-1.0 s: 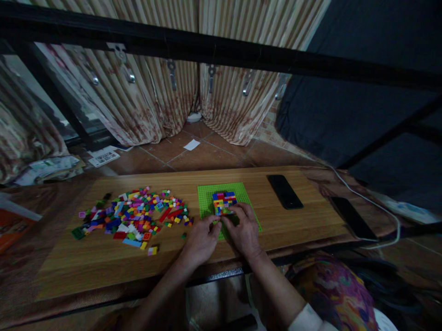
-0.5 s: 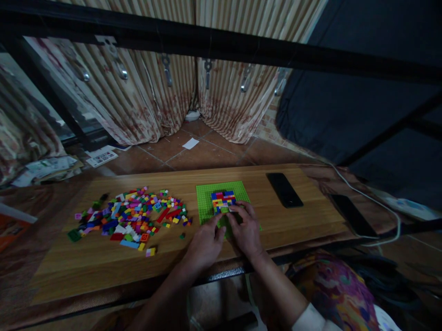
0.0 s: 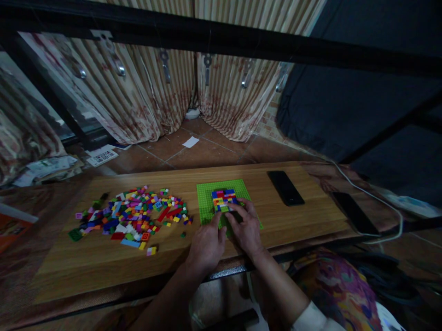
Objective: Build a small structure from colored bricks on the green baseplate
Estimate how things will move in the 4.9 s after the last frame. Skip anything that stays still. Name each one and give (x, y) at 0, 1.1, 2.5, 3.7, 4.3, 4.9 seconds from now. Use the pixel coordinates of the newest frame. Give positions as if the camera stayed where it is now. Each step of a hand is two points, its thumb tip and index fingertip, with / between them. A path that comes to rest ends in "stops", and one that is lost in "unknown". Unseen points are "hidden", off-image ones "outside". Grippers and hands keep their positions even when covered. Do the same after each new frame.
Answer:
small dark green brick: hidden hidden hidden (220, 223) (216, 212) (217, 211)
left hand: (224, 227)/(222, 214) (226, 230)/(222, 214) (198, 204)/(217, 212) (222, 222)/(224, 227) (212, 220)/(217, 214) (217, 220)/(219, 214)
right hand: (229, 214)/(227, 205) (232, 211)/(228, 207) (225, 223)/(219, 216) (222, 228)/(220, 221) (223, 212)/(219, 207) (224, 212)/(222, 207)

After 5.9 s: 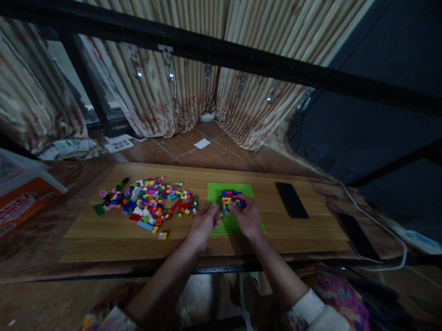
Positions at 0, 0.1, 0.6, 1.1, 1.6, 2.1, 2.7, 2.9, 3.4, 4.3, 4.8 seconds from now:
small purple brick: hidden (211, 219) (217, 216) (230, 212) (225, 210) (226, 207) (228, 207) (228, 206) hidden hidden hidden
long red brick: (175, 205) (175, 205) (175, 205) (175, 205) (175, 205) (175, 205) (175, 205) (175, 205) (175, 205) (175, 205) (168, 214)
left hand: (217, 204)/(221, 209) (212, 200)/(218, 207) (208, 197)/(221, 203) (216, 210)/(216, 208) (223, 217)/(226, 212) (224, 221)/(227, 212) (224, 219)/(227, 211) (221, 217)/(222, 209) (203, 201)/(205, 194) (111, 180)/(117, 178) (106, 178)/(112, 178)
right hand: (232, 204)/(238, 197) (237, 204)/(240, 199) (216, 220)/(215, 215) (232, 214)/(230, 211) (229, 209)/(228, 208) (230, 207)/(227, 207) (236, 216)/(231, 205) (248, 200)/(247, 190) (214, 191)/(219, 181) (179, 210)/(172, 207) (168, 212)/(165, 212)

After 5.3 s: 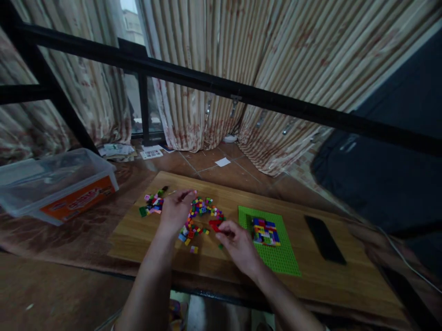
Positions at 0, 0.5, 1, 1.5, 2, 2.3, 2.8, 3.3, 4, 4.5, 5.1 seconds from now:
long red brick: (219, 230) (268, 236) (265, 244) (256, 232) (248, 221) (268, 228) (271, 219) stops
left hand: (199, 194)/(198, 192) (263, 233)/(263, 230) (263, 240)/(264, 238) (224, 213)/(224, 216) (245, 222)/(247, 219) (257, 227)/(260, 222) (256, 217)/(258, 214) (258, 216)/(259, 216) (260, 217)/(258, 219) (259, 217)/(258, 220) (256, 217)/(257, 218)
right hand: (220, 233)/(219, 232) (268, 241)/(266, 230) (264, 241)/(262, 245) (229, 237)/(225, 234) (253, 225)/(248, 219) (274, 232)/(267, 228) (275, 219)/(268, 217) (270, 219)/(264, 218) stops

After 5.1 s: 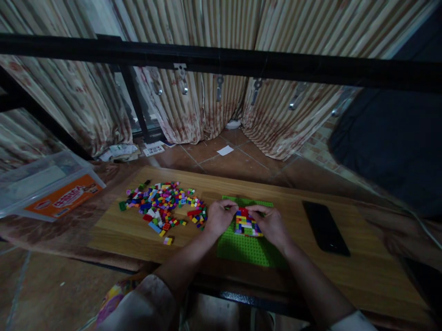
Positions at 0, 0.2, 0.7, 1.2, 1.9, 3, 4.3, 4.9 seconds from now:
long red brick: (194, 212) (194, 212) (193, 211) (192, 210) (210, 200) (237, 210) stops
left hand: (236, 206)/(239, 208) (236, 207)/(239, 205) (220, 199)/(223, 197) (191, 215)/(196, 215) (209, 204)/(209, 205) (226, 210)/(230, 204) (231, 205)/(235, 209) (185, 184)/(191, 181)
right hand: (250, 211)/(244, 209) (248, 211)/(245, 209) (254, 209)/(251, 203) (262, 224)/(261, 217) (265, 218)/(261, 210) (246, 212)/(242, 212) (244, 209)/(243, 208) (211, 252)/(206, 243)

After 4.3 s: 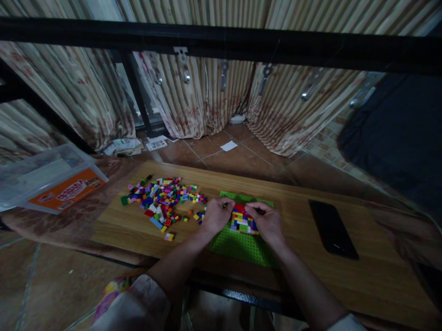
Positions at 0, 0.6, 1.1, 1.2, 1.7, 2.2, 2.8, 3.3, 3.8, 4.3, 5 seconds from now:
long white brick: hidden hidden hidden (155, 218) (155, 215) (169, 198) (221, 243) (271, 234) (265, 238) (243, 239) (226, 245)
small lime green brick: hidden hidden hidden hidden hidden (178, 205) (206, 217) (233, 229) (231, 226) (235, 230) (242, 236)
left hand: (234, 202)/(239, 206) (187, 180)/(193, 177) (104, 173)/(111, 169) (103, 174)/(109, 170) (97, 177)/(102, 173) (161, 189)/(165, 197) (228, 256)/(230, 247) (234, 239)/(236, 232) (236, 232)/(239, 221) (239, 232)/(244, 228) (235, 215)/(249, 230)
right hand: (247, 207)/(246, 206) (213, 250)/(207, 241) (165, 249)/(156, 242) (171, 237)/(165, 230) (162, 218)/(161, 217) (183, 208)/(184, 206) (217, 260)/(220, 230) (267, 241)/(267, 223) (261, 243)/(264, 231) (242, 244)/(238, 239) (245, 240)/(235, 227)

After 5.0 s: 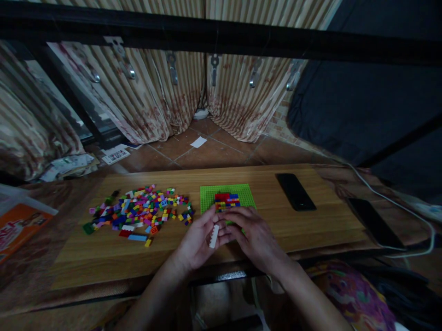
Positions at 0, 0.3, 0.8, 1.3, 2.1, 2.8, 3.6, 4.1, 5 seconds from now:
small lime green brick: (227, 222) (232, 223) (233, 196) (231, 197) (231, 196) (232, 194) hidden hidden hidden
small blue brick: hidden hidden hidden hidden hidden hidden (190, 224) (184, 225) (191, 211)
left hand: (216, 206)/(231, 216) (217, 205)/(233, 213) (214, 202)/(210, 199) (216, 202)/(216, 197) (215, 202)/(215, 196) (212, 200)/(212, 197) (169, 203)/(173, 208) (166, 211)/(173, 214) (184, 211)/(192, 203)
right hand: (230, 225)/(219, 217) (234, 225)/(227, 225) (235, 193)/(233, 191) (232, 196)/(230, 195) (231, 196)/(229, 196) (245, 191)/(244, 181) (197, 226)/(189, 226) (190, 221)/(185, 220) (195, 214)/(195, 210)

